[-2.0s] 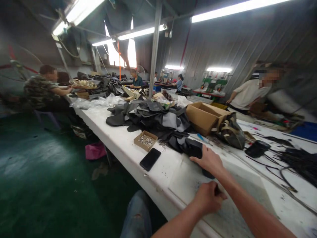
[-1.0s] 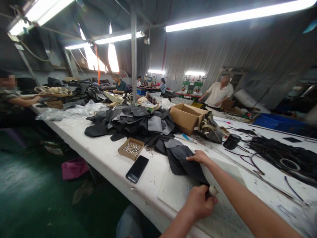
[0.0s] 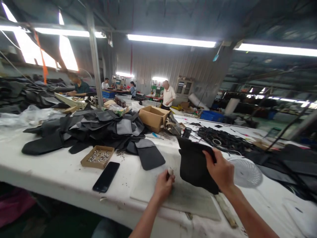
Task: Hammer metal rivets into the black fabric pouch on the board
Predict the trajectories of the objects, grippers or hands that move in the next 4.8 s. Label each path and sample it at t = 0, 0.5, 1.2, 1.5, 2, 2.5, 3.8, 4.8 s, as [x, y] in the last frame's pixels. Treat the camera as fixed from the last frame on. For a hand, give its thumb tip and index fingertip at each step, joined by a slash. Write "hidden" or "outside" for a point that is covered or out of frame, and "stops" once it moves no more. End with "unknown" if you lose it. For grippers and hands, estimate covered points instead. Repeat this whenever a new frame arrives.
black fabric pouch: [197, 165] [258, 212] [190, 217] [188, 211] [200, 237] [190, 210] [191, 211] [189, 208]
rivet punch with white wrapped top: [170, 173] [168, 169] [164, 166] [166, 167] [165, 165] [166, 167] [183, 166] [184, 168]
left hand: [173, 175]/[173, 178] [172, 172]/[171, 176] [172, 168]/[169, 172] [175, 170]/[170, 172] [173, 168]/[169, 172] [172, 169]/[170, 173] [189, 172]/[185, 173] [189, 174]/[186, 174]
right hand: [207, 151]/[209, 149] [256, 185]/[265, 175] [191, 204]/[192, 189] [194, 206]/[196, 198] [212, 216]/[207, 208] [198, 188]/[199, 187] [187, 190]/[185, 180] [189, 191]/[187, 181]

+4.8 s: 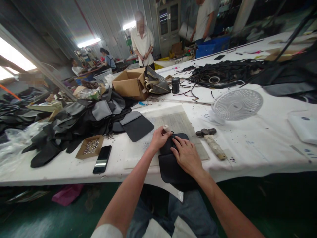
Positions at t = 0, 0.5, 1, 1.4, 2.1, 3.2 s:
black fabric pouch: [176, 161] [179, 163] [179, 164] [179, 164] [180, 166] [180, 166]
hammer with pale wrapped handle: [212, 143] [212, 143] [200, 130] [172, 133] [172, 121] [203, 132]
rivet punch with white wrapped top: [166, 129] [171, 133] stops
right hand: [173, 148]/[172, 139] [190, 142]/[193, 134] [196, 131]/[201, 137] [174, 136]/[175, 125] [173, 126]/[177, 109] [204, 136]/[204, 127]

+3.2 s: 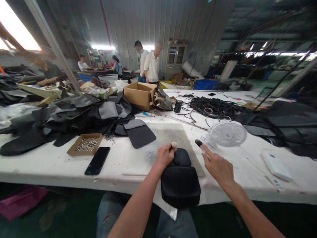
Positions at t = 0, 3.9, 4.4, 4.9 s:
black fabric pouch: [139, 133] [147, 134] [147, 140] [155, 129]
rivet punch with white wrapped top: [174, 145] hidden hidden [162, 144]
right hand: [205, 153]/[205, 145] [147, 131]/[142, 132] [152, 146]/[148, 141] [163, 124]/[162, 126]

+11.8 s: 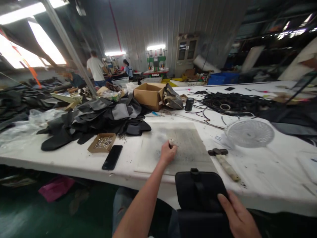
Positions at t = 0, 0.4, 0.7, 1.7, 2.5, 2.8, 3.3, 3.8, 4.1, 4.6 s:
black fabric pouch: [202, 206] [192, 184] [194, 173] [191, 175] [192, 177] [193, 181] [191, 178] stops
rivet punch with white wrapped top: [171, 143] [171, 142] [170, 142] [169, 141] [170, 142] [167, 141] [179, 140] [184, 141] stops
left hand: [175, 146]/[174, 147] [174, 145]/[173, 147] [174, 145]/[174, 147] [174, 144]/[174, 145] [175, 144]/[175, 145] [173, 141]/[173, 143] [187, 145]/[184, 143] [191, 146]/[187, 146] stops
right hand: [220, 193]/[215, 190] [203, 165]/[203, 167] [205, 156]/[207, 159] [188, 153]/[189, 151] [183, 152]/[187, 143] [185, 157]/[186, 148] [190, 156]/[187, 148] stops

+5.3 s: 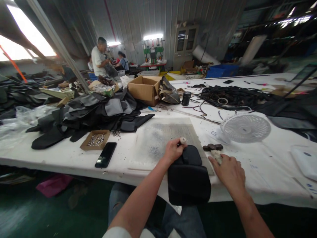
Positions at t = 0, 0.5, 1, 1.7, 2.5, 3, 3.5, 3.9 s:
hammer with pale wrapped handle: [217, 157] [216, 138] [205, 132] [213, 134] [227, 162] stops
rivet punch with white wrapped top: [183, 141] [183, 141] [185, 143] [185, 143] [183, 143] [177, 139] [163, 134] [164, 140]
left hand: [185, 145]/[186, 146] [185, 145]/[186, 147] [185, 146]/[186, 148] [185, 146]/[185, 148] [186, 146]/[185, 148] [186, 142]/[184, 143] [168, 136]/[168, 138] [169, 142]/[169, 144]
right hand: [212, 156]/[221, 156] [209, 143]/[210, 139] [203, 136]/[208, 120] [205, 139]/[212, 125] [197, 158]/[194, 153] [186, 161]/[183, 155] [188, 160]/[185, 154] [190, 159]/[196, 154]

